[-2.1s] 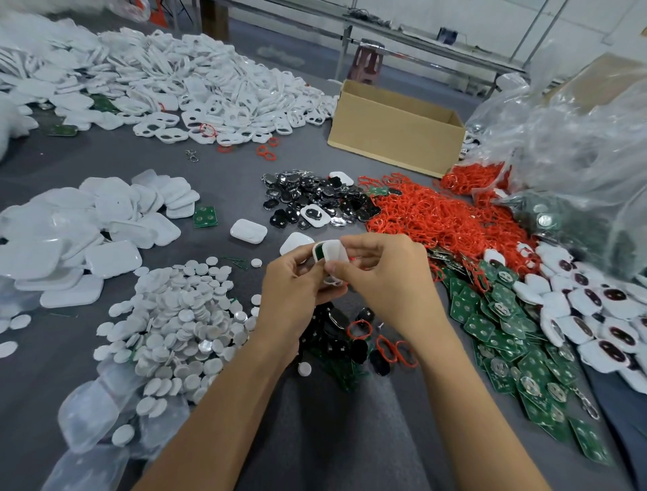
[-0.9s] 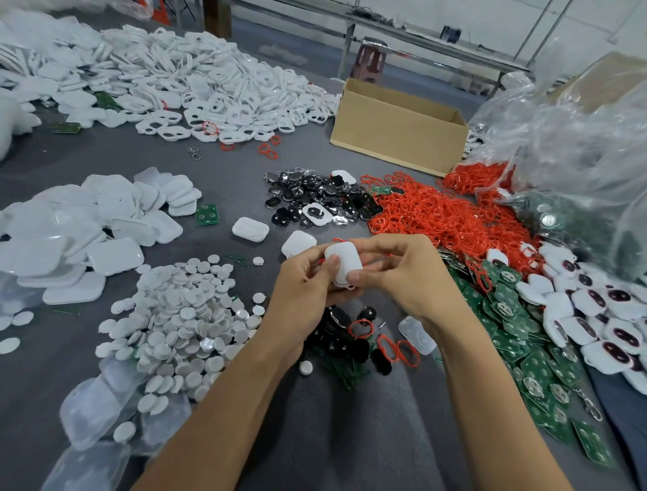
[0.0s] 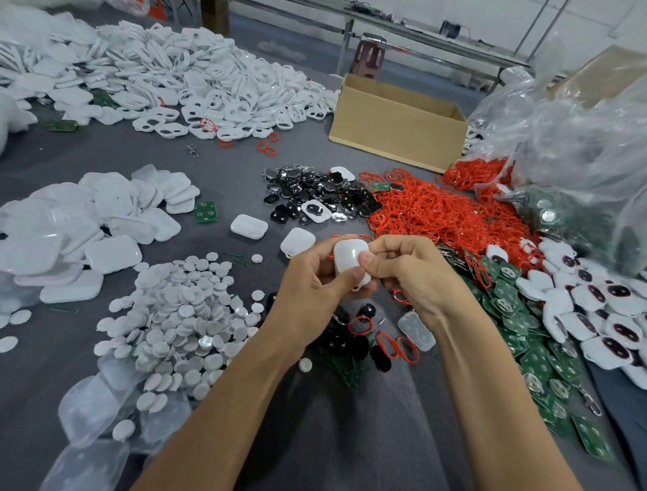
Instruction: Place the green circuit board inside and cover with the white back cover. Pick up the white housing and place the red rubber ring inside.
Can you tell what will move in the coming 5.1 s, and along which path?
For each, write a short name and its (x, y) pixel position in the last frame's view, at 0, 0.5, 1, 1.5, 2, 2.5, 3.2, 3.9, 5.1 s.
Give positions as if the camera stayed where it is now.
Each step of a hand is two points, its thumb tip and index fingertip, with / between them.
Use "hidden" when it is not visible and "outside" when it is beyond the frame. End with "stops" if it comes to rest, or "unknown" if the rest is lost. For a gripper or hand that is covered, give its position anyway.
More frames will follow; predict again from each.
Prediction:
white tag with red-ringed black face: (352, 262) (351, 260) (352, 252) (341, 245) (340, 244) (345, 235) (340, 239) (338, 242) outside
left hand: (364, 271)/(370, 244) (361, 268)/(349, 242) (358, 261)/(361, 263) (341, 249)/(356, 260) (334, 249)/(352, 242) (344, 264)/(337, 218) (333, 238)/(337, 230) (322, 233)/(333, 227) (298, 225)/(311, 221)
right hand: (356, 258)/(357, 261) (353, 244)/(348, 237) (362, 234)/(358, 233) (342, 242)/(367, 266) (340, 246)/(329, 256) (339, 240)/(336, 210) (346, 240)/(331, 231) (335, 255)/(328, 233) outside

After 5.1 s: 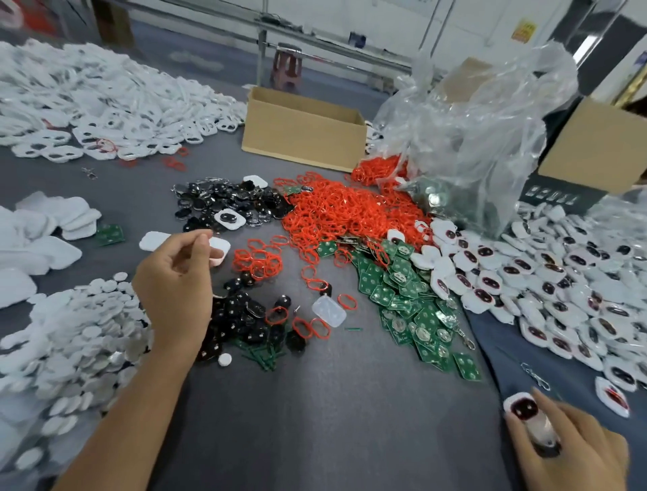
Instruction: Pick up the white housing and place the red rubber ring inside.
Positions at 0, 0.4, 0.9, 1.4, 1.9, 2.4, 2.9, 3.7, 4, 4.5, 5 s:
white tag with red-ringed black face: (531, 420) (508, 408) hidden hidden hidden hidden hidden hidden hidden hidden hidden
closed white plastic housing: (215, 249) (215, 249) (214, 254) (189, 233) (203, 236) (203, 242) (215, 249) (215, 253) (221, 253) (217, 248) (173, 238)
left hand: (199, 233)/(212, 228) (163, 248)/(136, 223) (102, 231)/(66, 198) (161, 235)/(169, 233) (193, 252)/(198, 227) (200, 261)/(204, 240) (213, 260)/(217, 238) (211, 250)/(214, 240) (213, 272)/(216, 236) (220, 255)/(200, 224) (159, 220)/(172, 229)
right hand: (515, 409)/(526, 406) (326, 310)/(317, 294) (198, 266)/(203, 241) (170, 250)/(176, 212) (197, 237)/(184, 215) (209, 250)/(189, 223) (222, 242)/(199, 232) (219, 260)/(199, 242) (214, 256)/(203, 238) (227, 248)/(199, 235) (262, 278)/(245, 286)

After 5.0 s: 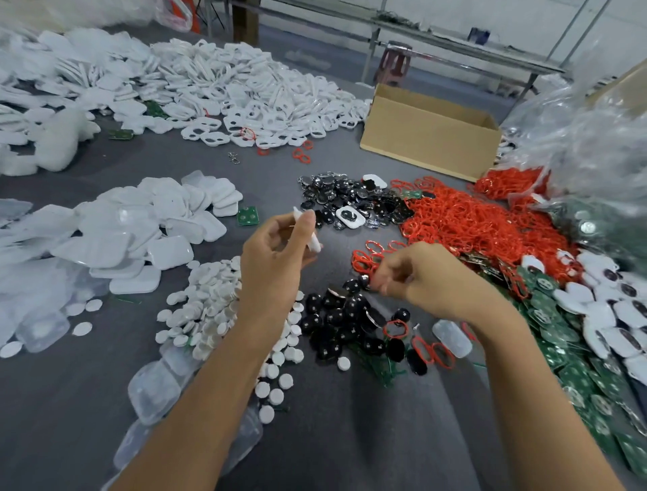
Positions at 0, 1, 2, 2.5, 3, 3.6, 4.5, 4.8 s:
closed white plastic housing: (307, 230) (375, 259) (364, 257) (368, 254) (365, 254) (364, 256) (375, 267) (375, 266)
thin green strip: hidden hidden (379, 273) (373, 261) (373, 264) hidden hidden hidden
left hand: (308, 213)/(314, 223) (390, 275)/(380, 239) (387, 271)/(369, 235) (384, 282)/(370, 238) (388, 276)/(371, 232) (375, 276)/(366, 231) (389, 291)/(387, 239) (393, 288)/(384, 238)
right hand: (388, 287)/(372, 293) (414, 247)/(402, 243) (383, 268)/(376, 266) (385, 264)/(377, 261) (383, 265)/(376, 266) (386, 268)/(378, 270) (393, 274)/(385, 281) (395, 276)/(383, 281)

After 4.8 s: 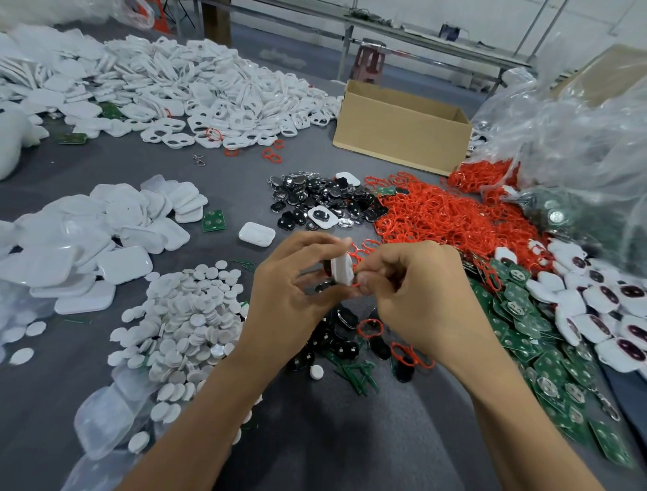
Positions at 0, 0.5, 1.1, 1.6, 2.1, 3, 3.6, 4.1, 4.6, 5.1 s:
closed white plastic housing: (343, 267) (344, 268) (344, 270) (340, 263) (333, 272) (347, 285) (339, 293) (347, 284) (344, 292) (339, 284)
thin green strip: hidden hidden hidden hidden (354, 248) (360, 263) (355, 272) (359, 264) (359, 270) (356, 263)
left hand: (362, 290)/(351, 238) (360, 292)/(353, 237) (359, 290)/(354, 240) (362, 280)/(346, 235) (326, 236)/(368, 267) (346, 253)/(386, 286) (341, 253)/(372, 300) (345, 259)/(357, 294) (342, 257)/(380, 294) (339, 251)/(371, 287)
right hand: (364, 276)/(352, 282) (362, 274)/(353, 281) (368, 280)/(355, 284) (364, 267)/(352, 272) (366, 247)/(360, 250) (374, 257)/(368, 262) (369, 267)/(363, 270) (366, 265)/(363, 268) (373, 263)/(368, 269) (368, 266)/(364, 265)

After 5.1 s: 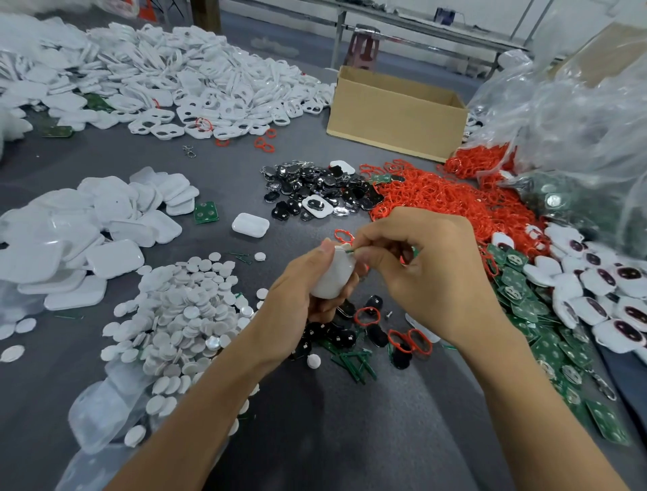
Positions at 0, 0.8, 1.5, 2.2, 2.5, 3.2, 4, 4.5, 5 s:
closed white plastic housing: (334, 272) (335, 288) (327, 269) (329, 269) (335, 270) (322, 280) (330, 274) (318, 283) (293, 252)
left hand: (332, 238)/(366, 274) (335, 251)/(353, 296) (321, 234)/(347, 276) (325, 237)/(347, 281) (329, 243)/(342, 282) (308, 225)/(346, 295) (316, 242)/(336, 280) (313, 238)/(345, 294) (283, 221)/(321, 229)
right hand: (363, 253)/(358, 252) (365, 259)/(354, 266) (358, 244)/(341, 244) (359, 248)/(353, 249) (367, 246)/(354, 254) (353, 250)/(343, 260) (358, 248)/(348, 256) (351, 250)/(336, 254) (340, 266)/(327, 246)

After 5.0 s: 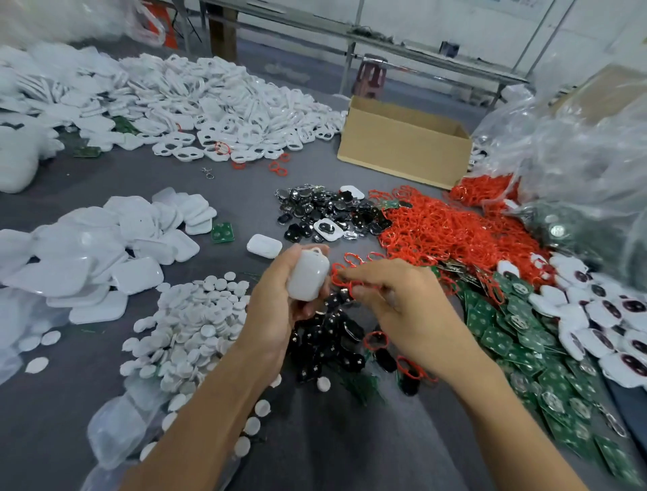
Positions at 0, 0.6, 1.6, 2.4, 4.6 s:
closed white plastic housing: (307, 274) (367, 189) hidden hidden hidden
white front housing with black insert: (328, 229) (328, 229) (328, 229) (330, 228) (357, 276)
left hand: (299, 244)/(335, 254) (291, 245)/(309, 248) (297, 282)/(310, 292) (271, 276)/(287, 276) unknown
right hand: (352, 289)/(340, 269) (368, 189)/(364, 183) (259, 247)/(249, 227) (323, 240)/(331, 221) unknown

